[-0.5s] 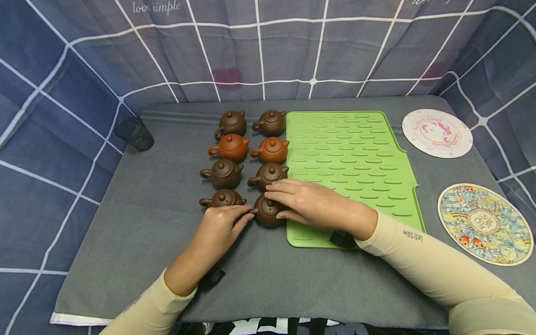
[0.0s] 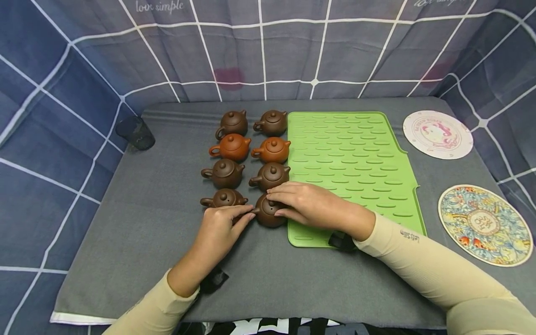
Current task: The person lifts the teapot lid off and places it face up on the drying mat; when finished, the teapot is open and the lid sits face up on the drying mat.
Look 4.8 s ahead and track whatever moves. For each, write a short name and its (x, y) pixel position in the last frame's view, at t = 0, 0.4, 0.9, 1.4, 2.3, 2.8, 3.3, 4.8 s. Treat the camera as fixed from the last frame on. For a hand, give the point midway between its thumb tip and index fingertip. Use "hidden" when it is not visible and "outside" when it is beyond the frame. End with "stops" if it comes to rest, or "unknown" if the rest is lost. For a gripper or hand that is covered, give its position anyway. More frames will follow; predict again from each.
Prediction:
dark brown teapot lid: (271, 205) (270, 204) (271, 204) (287, 194) (373, 179) (392, 206) (389, 216) (395, 217)
right hand: (268, 207) (267, 205) (266, 204) (285, 191) (377, 177) (390, 209) (388, 219) (390, 198)

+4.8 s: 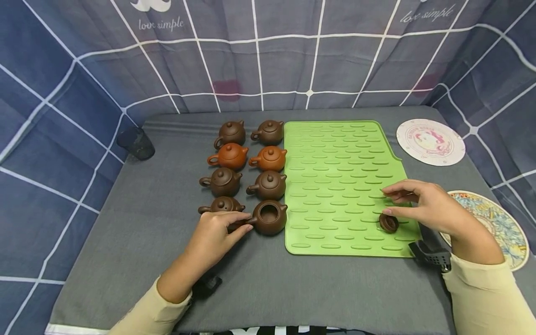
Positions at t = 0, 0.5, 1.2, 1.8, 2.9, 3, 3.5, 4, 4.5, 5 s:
dark brown teapot lid: (270, 180) (270, 180) (270, 180) (270, 180) (269, 179) (271, 178) (309, 168) (371, 166) (381, 181) (378, 187)
left hand: (249, 223) (243, 192) (252, 188) stops
right hand: (384, 203) (351, 190) (291, 188) (263, 179) (264, 176) (268, 174) (310, 164) (364, 166) (378, 182) (375, 189)

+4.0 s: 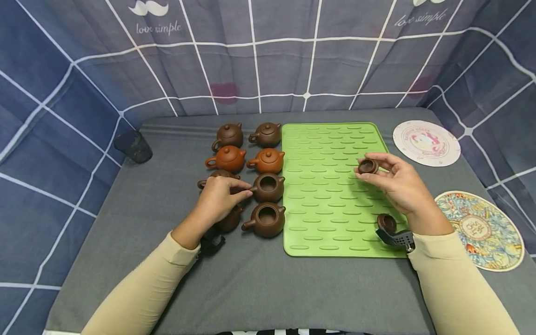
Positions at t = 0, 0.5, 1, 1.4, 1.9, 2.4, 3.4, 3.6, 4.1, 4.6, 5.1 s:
dark brown teapot lid: (368, 167) (377, 182) (375, 187) (375, 191) stops
left hand: (250, 191) (250, 191) (249, 191) (249, 191) (249, 192) (249, 191) (240, 167) (236, 152) (251, 155) (250, 164) (251, 163)
right hand: (361, 167) (375, 183) (372, 190) (373, 189) (380, 181) (384, 178) (360, 168) (346, 163) (312, 152) (288, 153) (281, 153)

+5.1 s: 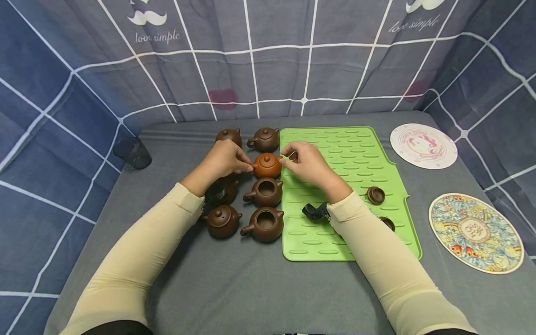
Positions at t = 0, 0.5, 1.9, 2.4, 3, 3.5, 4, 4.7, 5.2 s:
orange clay teapot lid: (267, 161) (266, 160) (279, 152) (334, 148) (360, 165) stops
left hand: (249, 167) (248, 167) (249, 167) (248, 167) (248, 167) (248, 168) (248, 168) (249, 168) (246, 145)
right hand: (279, 157) (263, 155) (276, 147) (328, 147) (357, 164) (360, 166) (369, 161) (367, 156) (366, 150)

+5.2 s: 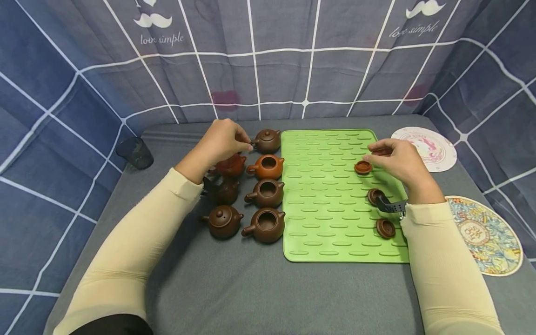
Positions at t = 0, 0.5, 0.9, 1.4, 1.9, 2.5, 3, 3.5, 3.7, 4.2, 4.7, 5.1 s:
dark brown teapot lid: (268, 135) (268, 135) (268, 135) (268, 135) (267, 135) (266, 135) (273, 117) (337, 105) (349, 114) (361, 137) (356, 146) (357, 145)
right hand: (367, 152) (329, 133) (288, 132) (273, 132) (262, 130) (260, 131) (270, 106) (336, 92) (346, 108) (355, 137) (352, 146) (356, 139)

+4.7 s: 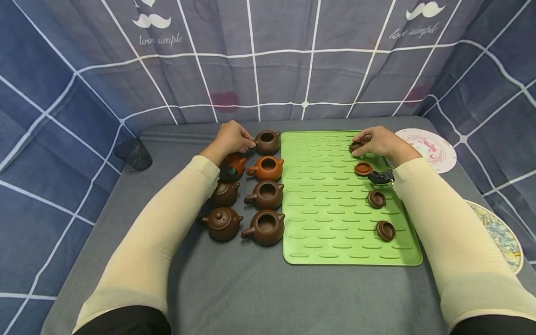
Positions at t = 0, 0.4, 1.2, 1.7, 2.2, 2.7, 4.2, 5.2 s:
dark brown teapot lid: (219, 219) (219, 219) (219, 219) (219, 219) (219, 219) (219, 219) (217, 219) (284, 196)
left hand: (252, 143) (252, 143) (253, 141) (242, 127) (207, 176) (202, 221) stops
right hand: (352, 147) (356, 140) (319, 126) (273, 162) (225, 205) (217, 215) (209, 218) (280, 189)

